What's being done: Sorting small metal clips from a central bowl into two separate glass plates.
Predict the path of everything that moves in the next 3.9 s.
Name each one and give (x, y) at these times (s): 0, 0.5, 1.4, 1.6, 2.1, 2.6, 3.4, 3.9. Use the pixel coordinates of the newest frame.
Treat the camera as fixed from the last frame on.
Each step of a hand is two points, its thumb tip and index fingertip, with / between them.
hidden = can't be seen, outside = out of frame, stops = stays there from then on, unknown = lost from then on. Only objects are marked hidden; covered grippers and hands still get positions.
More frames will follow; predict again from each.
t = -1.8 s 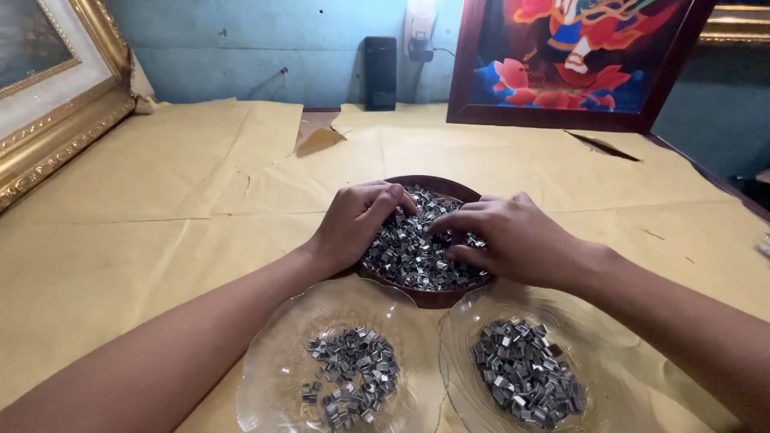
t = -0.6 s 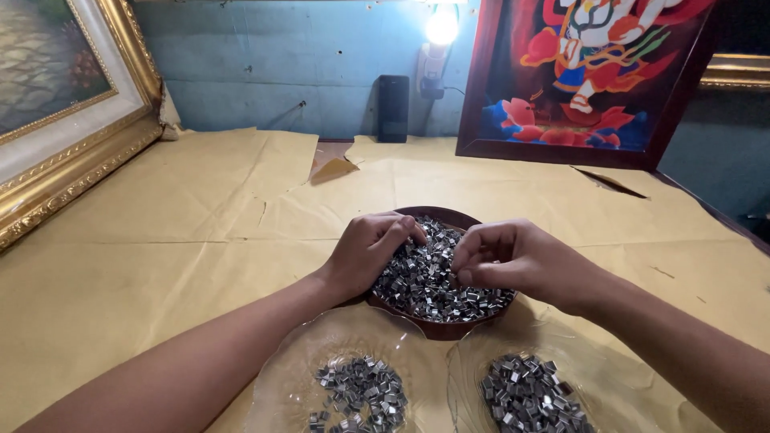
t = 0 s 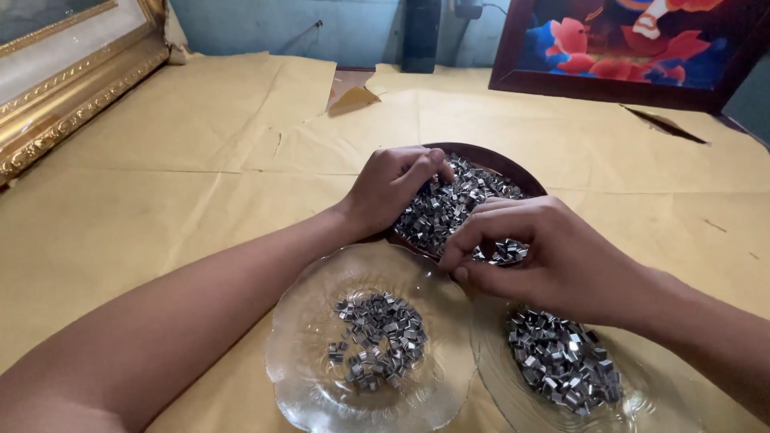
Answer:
small metal clip: (450, 271) (434, 276) hidden hidden hidden hidden hidden hidden
right hand: (454, 272)/(441, 272) (446, 276)/(415, 260) (486, 231)/(495, 218) (485, 216)/(473, 203) (486, 219)/(473, 207) (473, 225)/(474, 220) (476, 228)/(487, 222) (484, 217)/(484, 213)

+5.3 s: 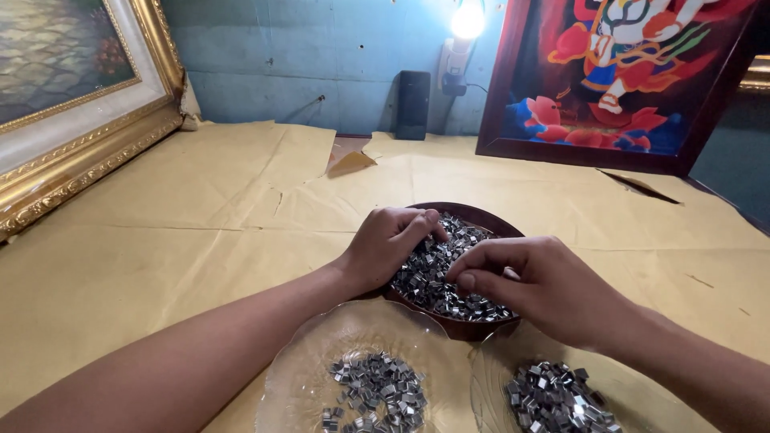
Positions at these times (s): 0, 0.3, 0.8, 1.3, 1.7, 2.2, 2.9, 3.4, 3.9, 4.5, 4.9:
small metal clip: hidden hidden hidden (476, 270) (478, 260) (482, 273) (541, 320) hidden hidden hidden hidden
small metal clip: hidden hidden hidden hidden hidden hidden hidden hidden (468, 273) (453, 298) hidden
right hand: (462, 280)/(451, 282) (470, 284)/(461, 277) (476, 294)/(472, 287) (481, 276)/(474, 270) (485, 267)/(466, 255) (486, 270)/(471, 268) (545, 334)/(520, 339) (485, 303)/(482, 295) (487, 271)/(467, 271) (458, 296)/(433, 268) (468, 299)/(466, 287)

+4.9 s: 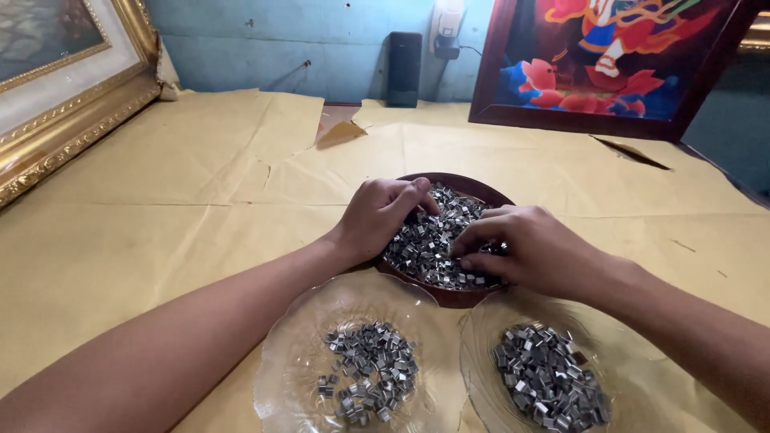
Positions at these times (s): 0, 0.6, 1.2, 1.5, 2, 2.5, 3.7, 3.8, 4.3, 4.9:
small metal clip: hidden hidden hidden hidden (482, 221) (471, 232) (466, 249) (469, 236) (471, 234) (485, 220)
left hand: (423, 181)/(436, 214) (430, 175)/(441, 208) (427, 173)/(442, 202) (435, 179)/(449, 204) (438, 187)/(450, 204) (447, 205)/(453, 207) (443, 217)/(448, 211) stops
right hand: (458, 268)/(456, 257) (466, 258)/(464, 250) (469, 247)/(464, 243) (469, 239)/(467, 235) (485, 227)/(482, 230) (480, 237)/(468, 230) (467, 253)/(470, 244) (470, 242)/(474, 236) (476, 237)/(461, 226) (497, 214)/(473, 210)

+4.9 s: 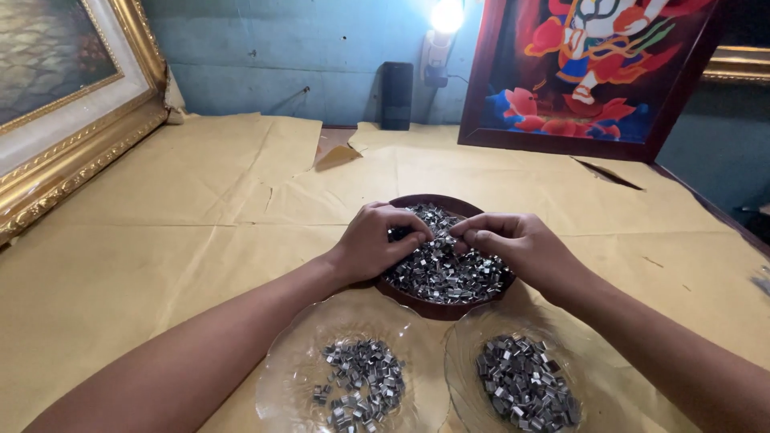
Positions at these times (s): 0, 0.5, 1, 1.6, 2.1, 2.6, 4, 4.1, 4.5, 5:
small metal clip: hidden hidden (455, 252) (442, 257) (487, 283) hidden hidden hidden hidden hidden
small metal clip: hidden hidden hidden hidden hidden (459, 252) (458, 293) (486, 304) hidden hidden
left hand: (427, 238)/(430, 236) (424, 240)/(427, 235) (425, 239)/(428, 234) (428, 237)/(429, 232) (428, 239)/(433, 236) (428, 240)/(433, 236) (429, 240)/(432, 236) (428, 240)/(431, 237) (441, 264)/(440, 256) (455, 280)/(457, 273)
right hand: (470, 238)/(450, 233) (443, 280)/(440, 271) (458, 255)/(456, 243) (448, 269)/(440, 254) (484, 285)/(470, 287) (461, 258)/(462, 252) (459, 289)/(432, 267) (490, 305)/(453, 287) (494, 239)/(479, 238) (486, 245)/(476, 246)

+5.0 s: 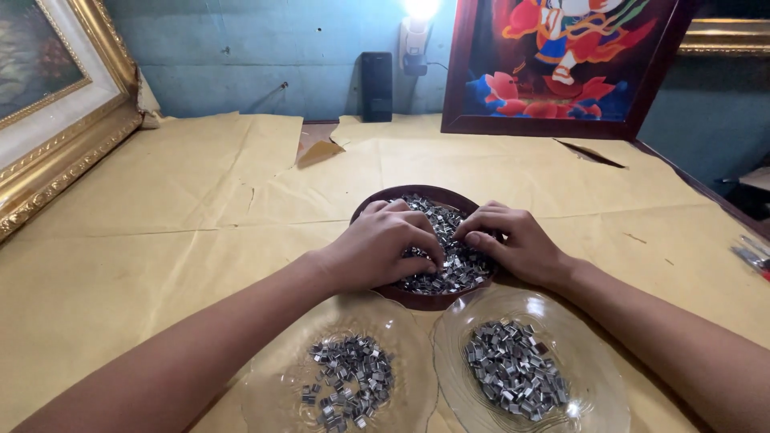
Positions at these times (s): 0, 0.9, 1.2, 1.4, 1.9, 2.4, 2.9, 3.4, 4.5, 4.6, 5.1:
small metal clip: hidden (423, 268) (381, 294) (376, 306) hidden hidden hidden hidden hidden hidden hidden
small metal clip: hidden hidden hidden hidden (406, 269) (417, 256) (415, 252) (368, 307) hidden hidden hidden
small metal clip: hidden hidden hidden hidden hidden hidden hidden hidden hidden (412, 266) (420, 242)
left hand: (436, 273)/(438, 265) (424, 276)/(424, 267) (379, 311)/(391, 298) (377, 322)/(392, 316) (404, 274)/(408, 269) (416, 267)/(424, 242) (418, 265)/(429, 245) (360, 325)/(393, 307) (411, 279)/(420, 274) (415, 274)/(415, 265) (420, 250)/(422, 236)

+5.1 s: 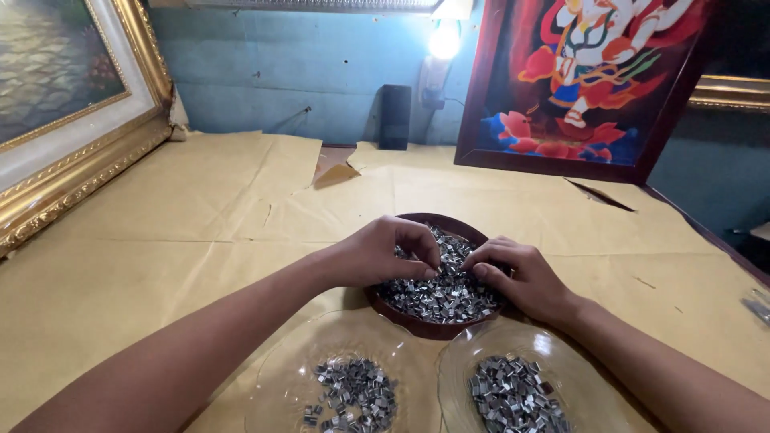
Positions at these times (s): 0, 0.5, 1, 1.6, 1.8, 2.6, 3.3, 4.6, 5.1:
small metal clip: (437, 272) (434, 273) (459, 281) hidden hidden hidden hidden hidden hidden
left hand: (436, 280)/(439, 266) (435, 281)/(444, 265) (457, 282)/(465, 276) (432, 309)/(435, 306) (444, 291)/(448, 286) (461, 314)/(471, 313) (444, 287)/(447, 274) (445, 296)/(449, 294) (452, 288)/(455, 276)

